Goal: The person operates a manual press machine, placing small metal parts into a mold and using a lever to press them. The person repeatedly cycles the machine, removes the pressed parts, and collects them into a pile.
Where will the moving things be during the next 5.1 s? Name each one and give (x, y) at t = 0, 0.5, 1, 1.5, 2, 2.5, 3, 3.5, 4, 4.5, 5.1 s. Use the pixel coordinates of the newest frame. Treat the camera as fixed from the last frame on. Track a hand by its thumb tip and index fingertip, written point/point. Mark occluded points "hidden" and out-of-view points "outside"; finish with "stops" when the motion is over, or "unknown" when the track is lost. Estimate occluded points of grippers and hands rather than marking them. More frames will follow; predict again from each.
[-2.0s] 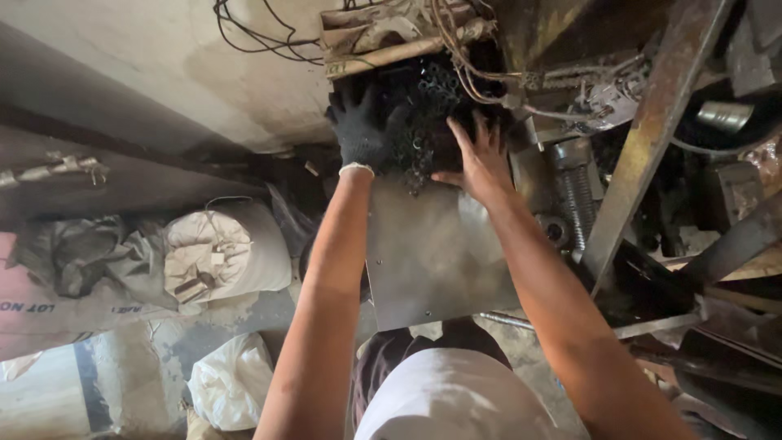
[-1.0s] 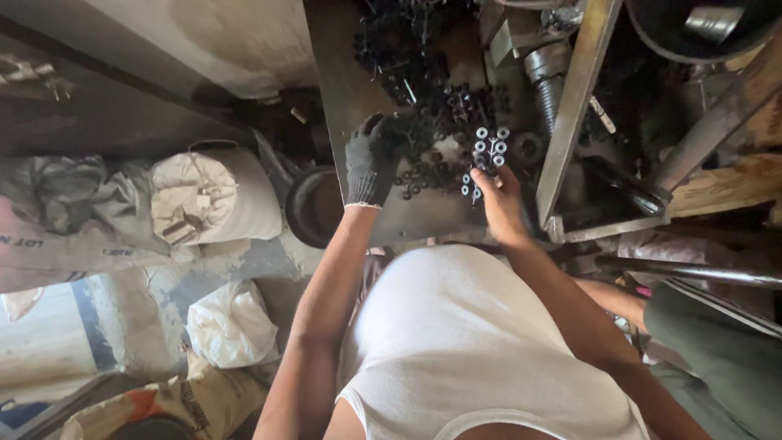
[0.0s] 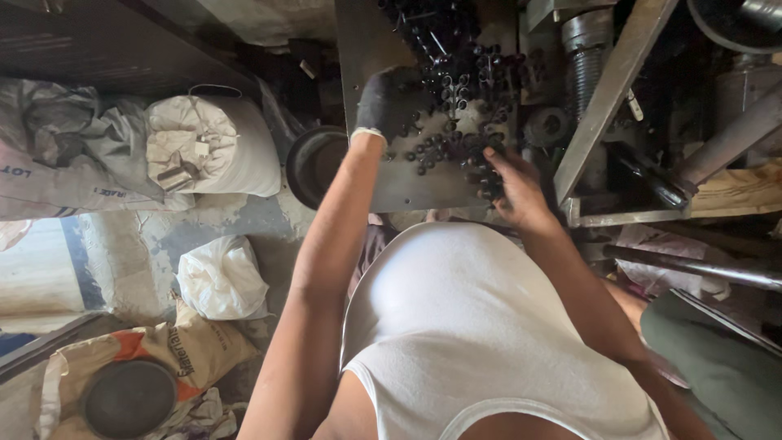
bunch of black moulded ring parts: (489, 171) (475, 177) (397, 177) hidden hidden hidden hidden hidden hidden hidden hidden
bunch of black moulded ring parts: (401, 88) (364, 144) (312, 170) hidden hidden hidden hidden hidden hidden hidden hidden
bunch of black moulded ring parts: hidden (395, 118) (395, 118) (395, 118) (412, 118) (400, 141) (431, 163) (412, 167) (328, 180) hidden hidden
bunch of black moulded ring parts: hidden hidden hidden (443, 147) (460, 143) (480, 154) (502, 131) (475, 138) (393, 173) hidden hidden
left hand: (428, 89)/(425, 74) (377, 138)/(360, 128) (301, 164)/(302, 152) (294, 171)/(294, 168) (444, 163)/(425, 99) (402, 145)/(400, 128) (435, 169)/(435, 152) (416, 179)/(414, 162) (333, 189)/(324, 174) (315, 161)/(315, 147) (461, 87)/(434, 52)
right hand: (490, 154)/(486, 152) (471, 151)/(468, 147) (395, 156)/(386, 156) (350, 181)/(348, 162) (452, 161)/(483, 115) (473, 164)/(484, 148) (488, 135)/(505, 114) (465, 158)/(492, 115) (393, 188)/(392, 163) (396, 148)/(391, 130) (504, 104)/(506, 63)

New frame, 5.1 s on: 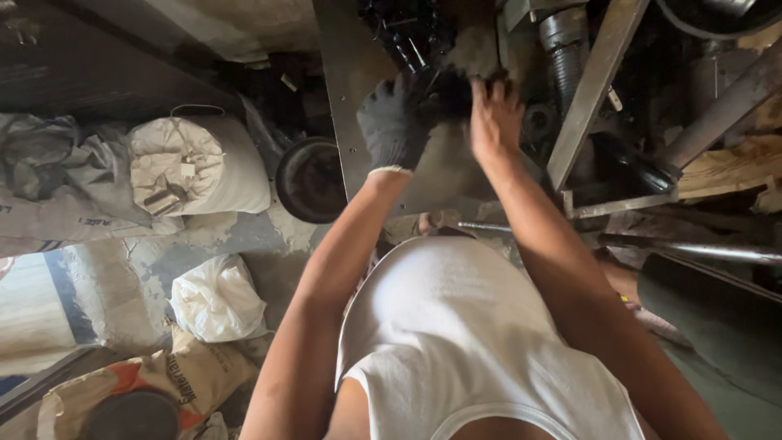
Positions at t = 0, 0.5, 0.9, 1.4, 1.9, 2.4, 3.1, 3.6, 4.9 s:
bunch of black moulded ring parts: (418, 98) (370, 155) (359, 165) (344, 176) (297, 207) hidden hidden hidden hidden
black moulded ring cluster: hidden (405, 128) (398, 132) (370, 129) (325, 188) hidden hidden hidden hidden
bunch of black moulded ring parts: hidden hidden hidden (401, 166) (401, 166) (401, 166) (448, 145) (469, 152) (447, 169)
bunch of black moulded ring parts: hidden hidden hidden hidden hidden hidden hidden (423, 38) (387, 141)
left hand: (435, 105)/(406, 73) (384, 161)/(349, 129) (380, 174)/(361, 146) (351, 180)/(325, 148) (301, 219)/(274, 189) (271, 206)/(267, 203) (422, 135)/(419, 124) (446, 55)/(445, 45) (404, 170)/(394, 137)
right hand: (479, 116)/(477, 77) (469, 150)/(472, 135) (400, 137)/(412, 119) (368, 144)/(369, 118) (317, 177)/(316, 170) (315, 196)/(308, 177) (419, 179)/(448, 119) (454, 174)/(472, 134) (443, 182)/(454, 147)

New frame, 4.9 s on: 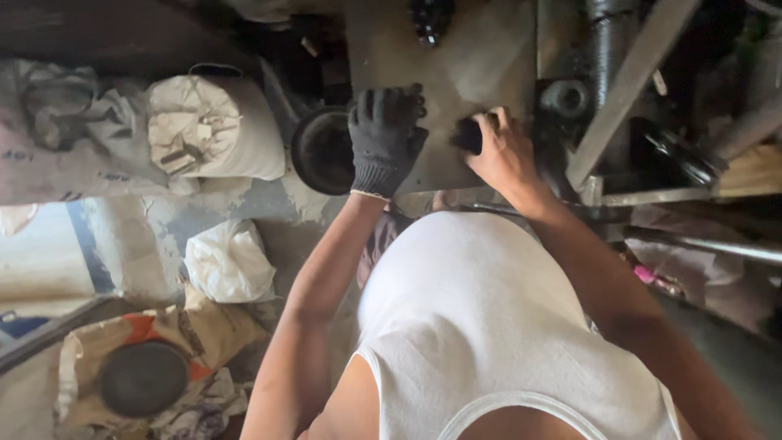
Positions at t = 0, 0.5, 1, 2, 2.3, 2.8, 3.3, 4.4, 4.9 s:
bunch of black moulded ring parts: (468, 134) (350, 160) hidden hidden hidden hidden hidden hidden hidden
bunch of black moulded ring parts: (407, 104) (339, 158) hidden hidden hidden hidden hidden hidden hidden
bunch of black moulded ring parts: hidden hidden hidden (437, 28) (483, 76) (522, 110) (428, 74) hidden hidden
bunch of black moulded ring parts: hidden hidden hidden hidden outside outside (371, 71) hidden hidden
left hand: (421, 136)/(414, 100) (346, 153)/(333, 140) (284, 165)/(295, 161) (326, 134)/(319, 125) (361, 90)/(349, 71) outside (391, 99)/(385, 71) (297, 188)/(290, 174) (318, 227)/(306, 217)
right hand: (460, 153)/(475, 117) (362, 171)/(363, 155) (317, 158)/(320, 141) (432, 47)/(440, 8) (479, 77)/(488, 64) (523, 107)/(519, 98) (425, 89)/(434, 64) (341, 165)/(339, 137) outside

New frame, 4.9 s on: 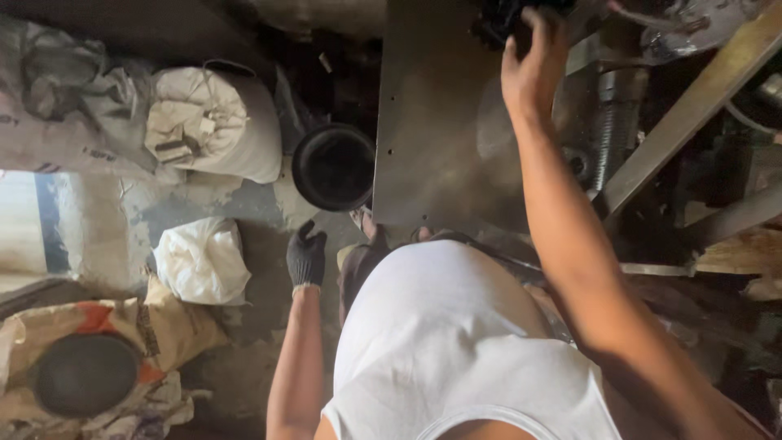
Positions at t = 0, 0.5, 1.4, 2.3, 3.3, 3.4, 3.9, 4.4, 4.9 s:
bunch of black moulded ring parts: (519, 18) outside (550, 143) (524, 193) (460, 178) (439, 181) hidden hidden hidden
bunch of black moulded ring parts: hidden hidden hidden (489, 56) (395, 128) (366, 141) (335, 167) hidden hidden
black moulded ring cluster: hidden hidden (446, 167) (446, 167) (446, 167) (446, 167) (446, 167) (443, 168) (433, 138)
bunch of black moulded ring parts: hidden hidden hidden hidden hidden hidden hidden (506, 129) (501, 161)
left hand: (321, 234)/(310, 222) (304, 261)/(291, 251) (394, 159)/(393, 138) (498, 86)/(506, 60) (401, 163)/(404, 114) (373, 175)/(369, 128) (330, 180)/(326, 157) (460, 179)/(437, 150) (454, 152)/(437, 142)
right hand: (510, 39)/(529, 13) outside (538, 124)/(542, 127) (518, 198)/(519, 181) (465, 192)/(464, 167) (437, 193)/(434, 170) (381, 191)/(380, 165) (483, 138)/(526, 108) (493, 177)/(513, 160)

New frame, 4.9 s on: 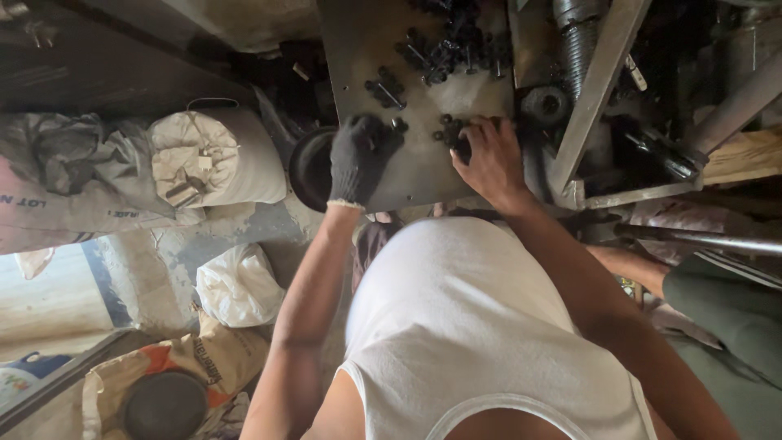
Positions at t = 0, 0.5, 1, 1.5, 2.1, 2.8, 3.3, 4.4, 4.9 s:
black moulded ring cluster: (387, 130) (389, 100) (396, 121) (364, 137) (311, 182) hidden hidden hidden hidden
bunch of black moulded ring parts: (455, 134) (460, 138) (489, 117) (466, 129) (410, 160) (306, 190) hidden hidden hidden
bunch of black moulded ring parts: hidden hidden hidden hidden hidden hidden (453, 62) (493, 156) (481, 153)
bunch of black moulded ring parts: hidden hidden hidden hidden hidden hidden (412, 62) (416, 17) (411, 102)
left hand: (399, 139)/(382, 135) (402, 108)/(400, 96) (401, 139)/(384, 108) (364, 155)/(351, 125) (304, 200)/(295, 184) (287, 200)/(283, 196) (408, 99)/(386, 65) (454, 54)/(439, 10) (451, 137)/(419, 71)
right hand: (452, 152)/(465, 130) (458, 153)/(470, 118) (476, 110)/(476, 104) (468, 139)/(474, 125) (405, 178)/(407, 162) (319, 192)/(320, 164) (450, 98)/(462, 34) (505, 153)/(497, 139) (489, 135)/(488, 132)

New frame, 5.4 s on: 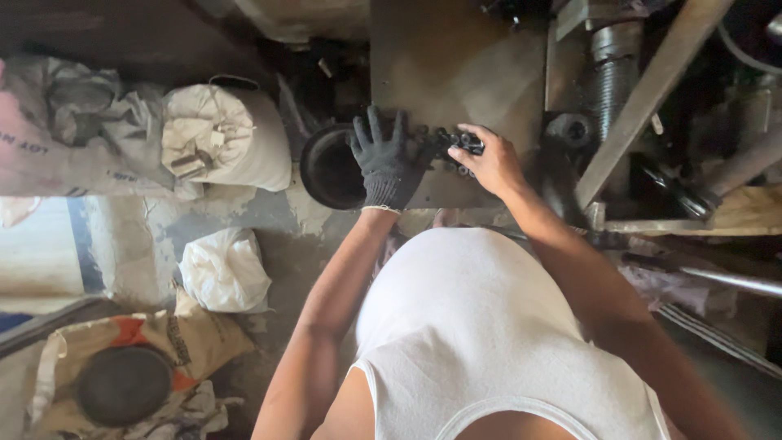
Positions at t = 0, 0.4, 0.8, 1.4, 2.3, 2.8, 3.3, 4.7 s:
bunch of black moulded ring parts: (463, 147) (402, 161) (370, 170) hidden hidden hidden hidden hidden
bunch of black moulded ring parts: (418, 144) (360, 161) (327, 175) hidden hidden hidden hidden hidden
bunch of black moulded ring parts: hidden hidden hidden hidden hidden outside (466, 6) (332, 157)
left hand: (429, 144)/(399, 109) (380, 162)/(366, 147) (328, 179)/(331, 168) (313, 194)/(311, 183) (438, 83)/(433, 63) outside (482, 14)/(475, 1) (353, 182)/(351, 160)
right hand: (451, 151)/(462, 126) (392, 169)/(388, 149) (372, 173)/(364, 157) (422, 168)/(412, 147) (672, 193)/(690, 181) (666, 172)/(681, 167) (595, 114)/(603, 100) (402, 163)/(393, 149)

